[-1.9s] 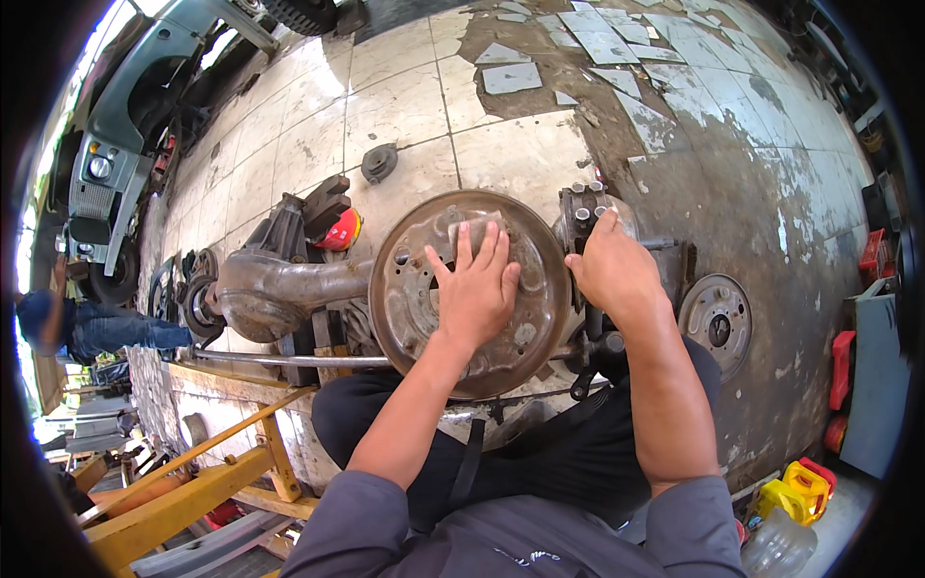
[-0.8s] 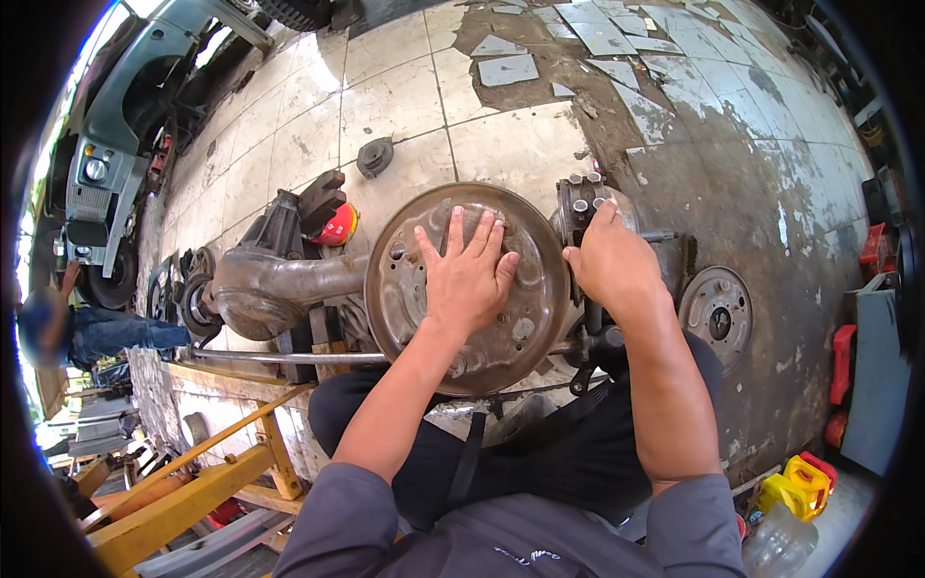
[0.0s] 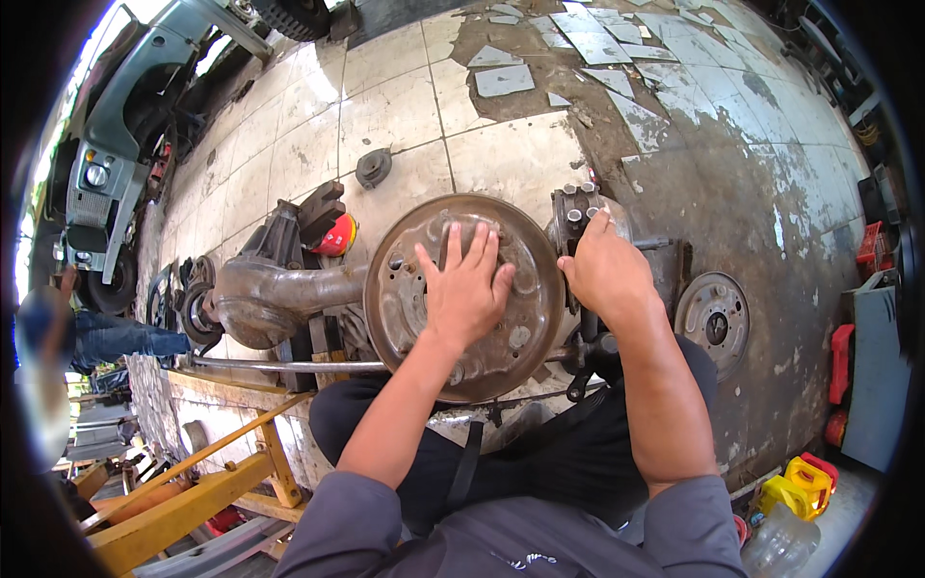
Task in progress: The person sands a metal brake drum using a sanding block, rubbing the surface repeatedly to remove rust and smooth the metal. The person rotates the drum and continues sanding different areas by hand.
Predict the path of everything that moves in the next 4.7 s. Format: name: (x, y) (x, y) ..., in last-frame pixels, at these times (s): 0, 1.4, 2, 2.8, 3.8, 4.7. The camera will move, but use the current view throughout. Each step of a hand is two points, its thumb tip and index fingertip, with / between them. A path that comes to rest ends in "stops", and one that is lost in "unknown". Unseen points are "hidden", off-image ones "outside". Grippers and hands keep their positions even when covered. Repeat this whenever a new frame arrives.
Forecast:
reddish-brown sandpaper piece: (471, 240) (483, 217) (479, 212) (479, 213) (479, 214) (479, 222)
left hand: (510, 266)/(490, 233) (505, 247)/(499, 219) (502, 240)/(500, 220) (508, 236)/(505, 225) (522, 240)/(504, 225) (525, 249)/(499, 232)

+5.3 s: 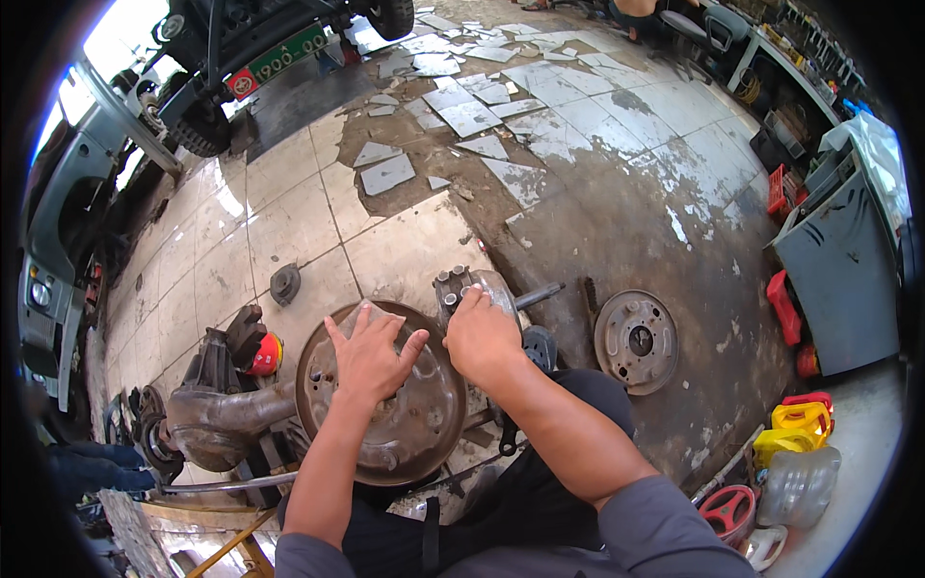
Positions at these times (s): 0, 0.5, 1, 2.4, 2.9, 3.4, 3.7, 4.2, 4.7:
reddish-brown sandpaper piece: (379, 318) (373, 319) (371, 321) (371, 339) (368, 360) (371, 356) (373, 352) stops
left hand: (424, 334)/(399, 322) (412, 346)/(393, 323) (409, 358)/(388, 322) (416, 375)/(386, 334) (422, 380)/(388, 346) (411, 369)/(392, 343) (408, 369)/(391, 340) (417, 361)/(390, 336) (420, 352)/(386, 331)

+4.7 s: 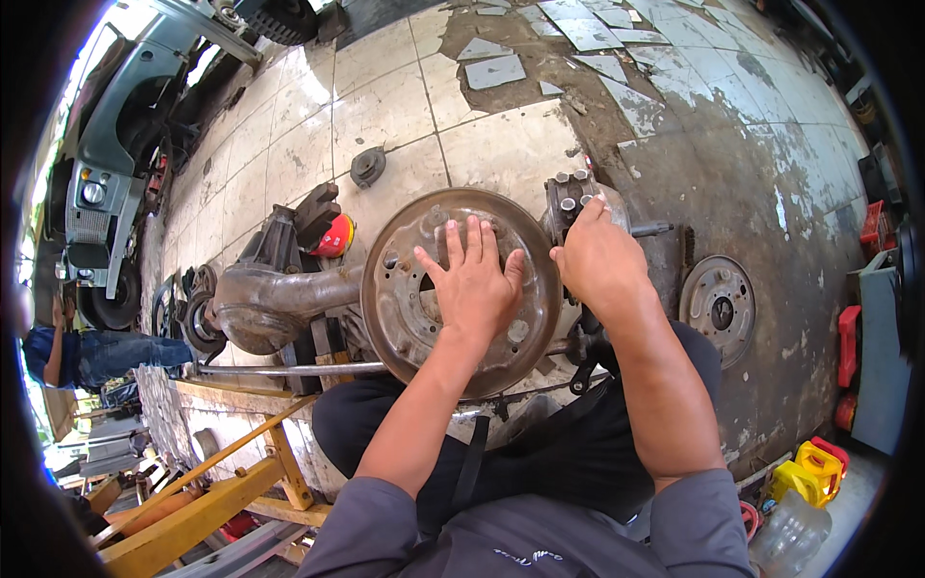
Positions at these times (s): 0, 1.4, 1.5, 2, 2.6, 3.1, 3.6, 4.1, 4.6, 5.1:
reddish-brown sandpaper piece: (467, 240) (477, 252) (473, 247) (472, 256) (480, 281) (482, 257) (513, 230) (534, 236) (526, 210) (516, 206)
left hand: (517, 256)/(482, 226) (531, 268)/(485, 234) (528, 264)/(482, 232) (523, 274)/(487, 240) (460, 269)/(446, 253) (456, 250)/(450, 251) (466, 228)/(464, 223) (381, 205)/(384, 196) (343, 206)/(343, 192) (328, 210)/(329, 199)
right hand: (560, 251)/(605, 198) (559, 248)/(606, 203) (559, 245)/(607, 200) (559, 252)/(605, 204) (578, 246)/(612, 209) (480, 299)/(500, 204) (533, 255)/(529, 188) (527, 258)/(535, 217) (528, 224)/(536, 213) (518, 215)/(522, 207)

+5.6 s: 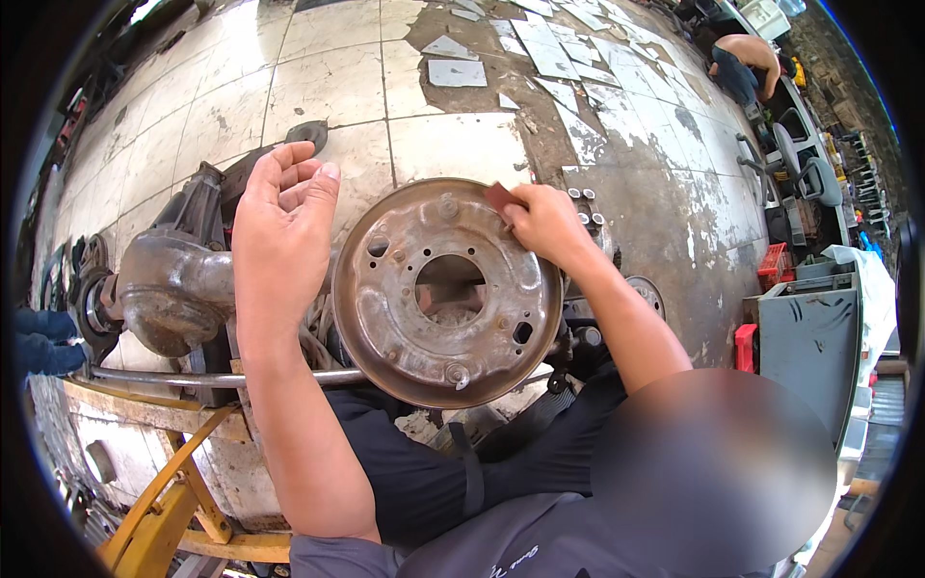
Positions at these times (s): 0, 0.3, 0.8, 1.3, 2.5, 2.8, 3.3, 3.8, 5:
reddish-brown sandpaper piece: (502, 199) (504, 190) (511, 208) (523, 237) (525, 250) (525, 256) (518, 228) (529, 254) (525, 221)
left hand: (326, 165)/(307, 155) (342, 175)/(319, 161) (342, 183)/(319, 165) (341, 183)/(315, 165) (343, 185)/(316, 165) (344, 187)/(318, 162) (338, 194)/(309, 169) (334, 190)/(306, 168) (341, 199)/(315, 181)
right hand: (514, 212)/(513, 205) (514, 201)/(515, 193) (515, 214)/(521, 214) (526, 218)/(530, 225) (528, 224)/(531, 231) (526, 228)/(531, 235) (523, 211)/(528, 217) (531, 229)/(535, 233) (533, 221)/(532, 219)

